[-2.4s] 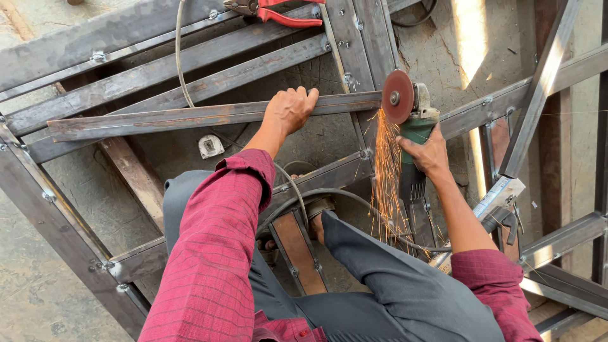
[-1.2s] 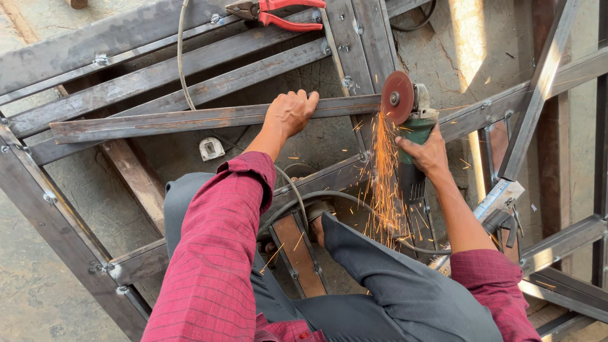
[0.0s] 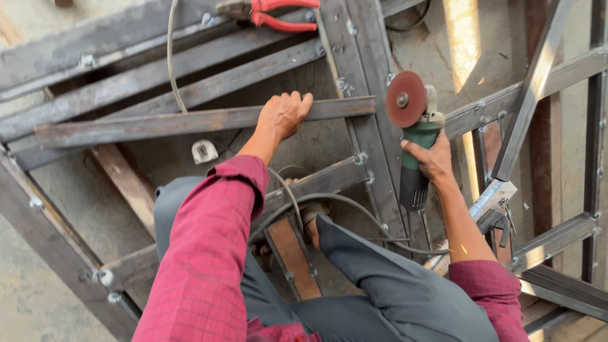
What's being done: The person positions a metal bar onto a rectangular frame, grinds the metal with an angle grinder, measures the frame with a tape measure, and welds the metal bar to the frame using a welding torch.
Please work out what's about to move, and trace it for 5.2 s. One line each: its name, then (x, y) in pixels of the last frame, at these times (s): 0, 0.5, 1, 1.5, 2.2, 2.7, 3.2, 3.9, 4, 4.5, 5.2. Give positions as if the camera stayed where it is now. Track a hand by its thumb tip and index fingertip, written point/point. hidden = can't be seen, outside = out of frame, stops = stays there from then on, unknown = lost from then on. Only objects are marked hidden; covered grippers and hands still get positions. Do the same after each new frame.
steel bar with green-marked end: (207, 122) (211, 124) (209, 123) (209, 123) (213, 122) (215, 125) (213, 124) (196, 122) (193, 122) (199, 111) (201, 113)
green angle grinder: (419, 137) (414, 137) (414, 134) (413, 136) (413, 134) (413, 135) (410, 139) (415, 145) (413, 142) (401, 148) (400, 119)
left hand: (299, 107)/(305, 97) (298, 108)/(301, 100) (298, 109)/(301, 102) (299, 110)/(301, 104) (299, 110)/(302, 105) (299, 111)/(304, 102) (298, 112)/(302, 105) (302, 120)/(285, 101) (300, 121)/(285, 107) (309, 95)/(277, 101) (310, 98)/(278, 102)
right hand: (405, 144)/(420, 125) (400, 144)/(418, 121) (399, 143)/(419, 123) (396, 144)/(418, 123) (396, 143)/(419, 124) (395, 144)/(418, 120) (393, 148)/(416, 127) (400, 149)/(417, 128) (400, 150)/(415, 128) (386, 155)/(406, 136) (385, 126)/(405, 106)

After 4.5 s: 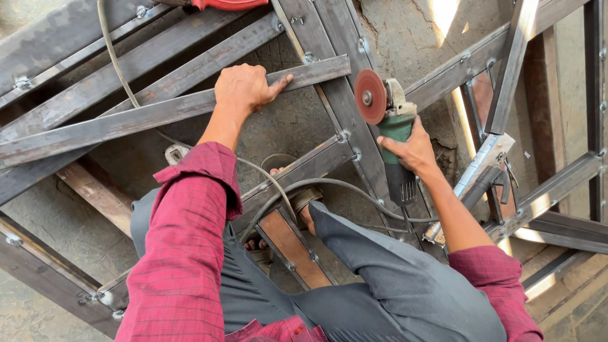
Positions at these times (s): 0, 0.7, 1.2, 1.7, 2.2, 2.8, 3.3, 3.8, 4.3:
green angle grinder: (396, 130) (394, 100) (395, 96) (398, 95) (394, 97) (394, 97) (395, 101) stops
right hand: (381, 140)/(401, 117) (378, 109)/(399, 84) (379, 106)/(398, 83) (384, 105)/(403, 83) (379, 107)/(400, 84) (378, 108)/(400, 85) (378, 113)/(402, 88) (376, 113)/(400, 87) (378, 116)/(399, 92)

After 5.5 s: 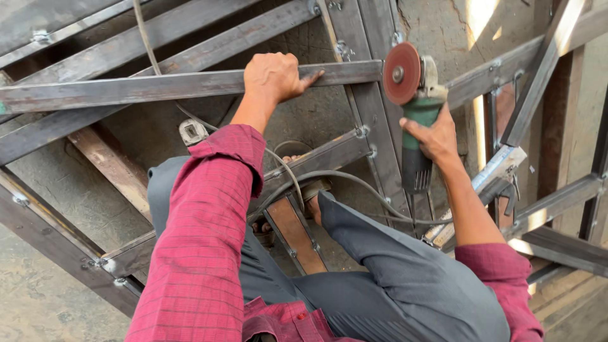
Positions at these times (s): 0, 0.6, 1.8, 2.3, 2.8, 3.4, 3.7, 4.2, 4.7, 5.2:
steel bar with green-marked end: (190, 85) (191, 83) (189, 79) (189, 79) (189, 79) (187, 78) (188, 78) (188, 75) (190, 71) (191, 68)
green angle grinder: (421, 114) (420, 105) (417, 113) (419, 109) (419, 108) (419, 111) (418, 114) (414, 117) (419, 121) (409, 121)
left hand: (323, 72)/(287, 74) (325, 73)/(288, 74) (324, 72)/(288, 70) (325, 72)/(289, 70) (326, 73)/(291, 69) (326, 72)/(291, 69) (325, 72)/(289, 69) (325, 68)/(289, 66) (310, 88)/(289, 62) (312, 67)/(280, 72)
right hand: (404, 122)/(425, 99) (402, 116)/(424, 96) (399, 121)/(421, 102) (402, 117)/(426, 97) (403, 119)/(424, 97) (401, 120)/(423, 99) (400, 121)/(424, 102) (395, 128)/(419, 105) (400, 130)/(423, 110) (391, 129)/(414, 107)

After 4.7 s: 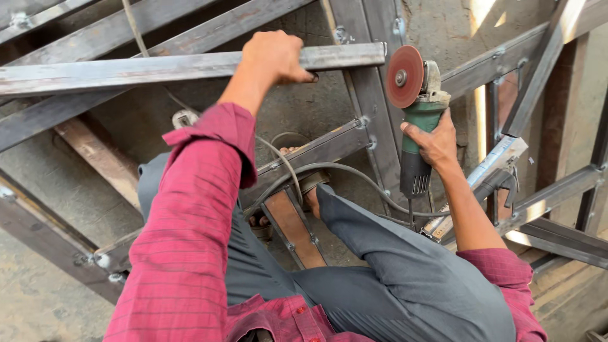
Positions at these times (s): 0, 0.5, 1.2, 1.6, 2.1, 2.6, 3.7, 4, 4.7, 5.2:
steel bar with green-marked end: (188, 66) (192, 62) (192, 67) (188, 68) (185, 70) (189, 69) (169, 63) (169, 61) (194, 76) (246, 56)
green angle grinder: (423, 117) (413, 117) (419, 110) (420, 106) (421, 106) (420, 100) (412, 103) (406, 119) (429, 102) (479, 101)
left hand: (311, 84)/(289, 57) (313, 62)/(281, 67) (318, 66)/(295, 61) (317, 70)/(295, 62) (315, 75)/(289, 72) (314, 82)/(290, 67) (311, 81)/(290, 61) (312, 79)/(291, 51) (319, 91)/(313, 52) (438, 178)/(449, 161)
right hand: (404, 127)/(427, 106) (394, 126)/(418, 103) (398, 118)/(425, 93) (399, 113)/(426, 87) (401, 112)/(427, 86) (402, 108)/(426, 84) (394, 113)/(418, 88) (388, 129)/(414, 108) (416, 108)/(426, 94) (472, 104)/(452, 109)

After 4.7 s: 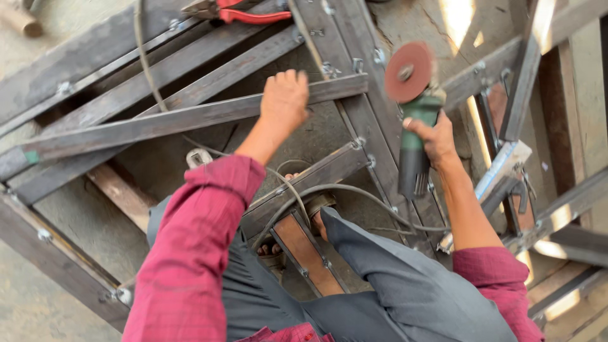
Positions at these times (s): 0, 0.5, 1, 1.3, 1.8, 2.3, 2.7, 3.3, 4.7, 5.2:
steel bar with green-marked end: (198, 118) (241, 96) (241, 96) (241, 96) (220, 94) (115, 120) outside (119, 160) (207, 150) (194, 143)
green angle grinder: (419, 116) (465, 111) (467, 119) (451, 120) (438, 127) (411, 131) stops
grey cable: (161, 103) (161, 103) (161, 103) (161, 103) (161, 103) (161, 103) (284, 100) (234, 114) (194, 95) (194, 95)
left hand: (315, 116)/(306, 82) (439, 187)/(447, 170) (454, 190)/(429, 141) (423, 186)/(419, 144) (246, 100)/(243, 79) (160, 115)/(151, 97) (23, 208)/outside (181, 148)/(170, 127) (206, 175)/(192, 161) (195, 173)/(171, 160)
right hand: (408, 123)/(418, 108) (464, 113)/(447, 119) (471, 121)/(448, 117) (428, 135)/(444, 133) (427, 140)/(464, 133) (266, 159)/(274, 134) (281, 112)/(284, 105) (251, 93)/(246, 106) (284, 76)/(276, 76) (271, 47)/(265, 51)

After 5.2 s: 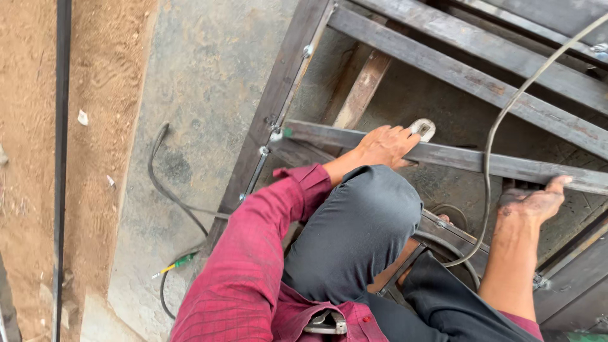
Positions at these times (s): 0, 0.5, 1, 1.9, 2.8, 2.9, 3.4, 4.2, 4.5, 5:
steel bar with green-marked end: (442, 156) (453, 154) (467, 117) (496, 131) (489, 136) (490, 140) (491, 153) stops
small tape measure: (423, 130) (423, 130) (423, 130) (423, 130) (423, 130) (423, 130) (423, 130) (473, 214) (532, 252) (573, 213)
left hand: (411, 169)/(412, 143) (409, 155)/(421, 126) (433, 119)/(457, 91) (431, 116)/(458, 91) (471, 124)/(470, 116) (468, 125)/(472, 115) (457, 132)/(475, 123) (440, 135)/(466, 114) (441, 135)/(469, 113) (435, 141)/(463, 119)
right hand: (573, 175)/(554, 165) (559, 186)/(539, 175) (556, 186)/(533, 171) (564, 184)/(546, 177) (554, 182)/(539, 171) (563, 185)/(546, 172) (442, 192)/(451, 171) (469, 228)/(485, 210) (575, 279)/(571, 259) outside/(595, 212)

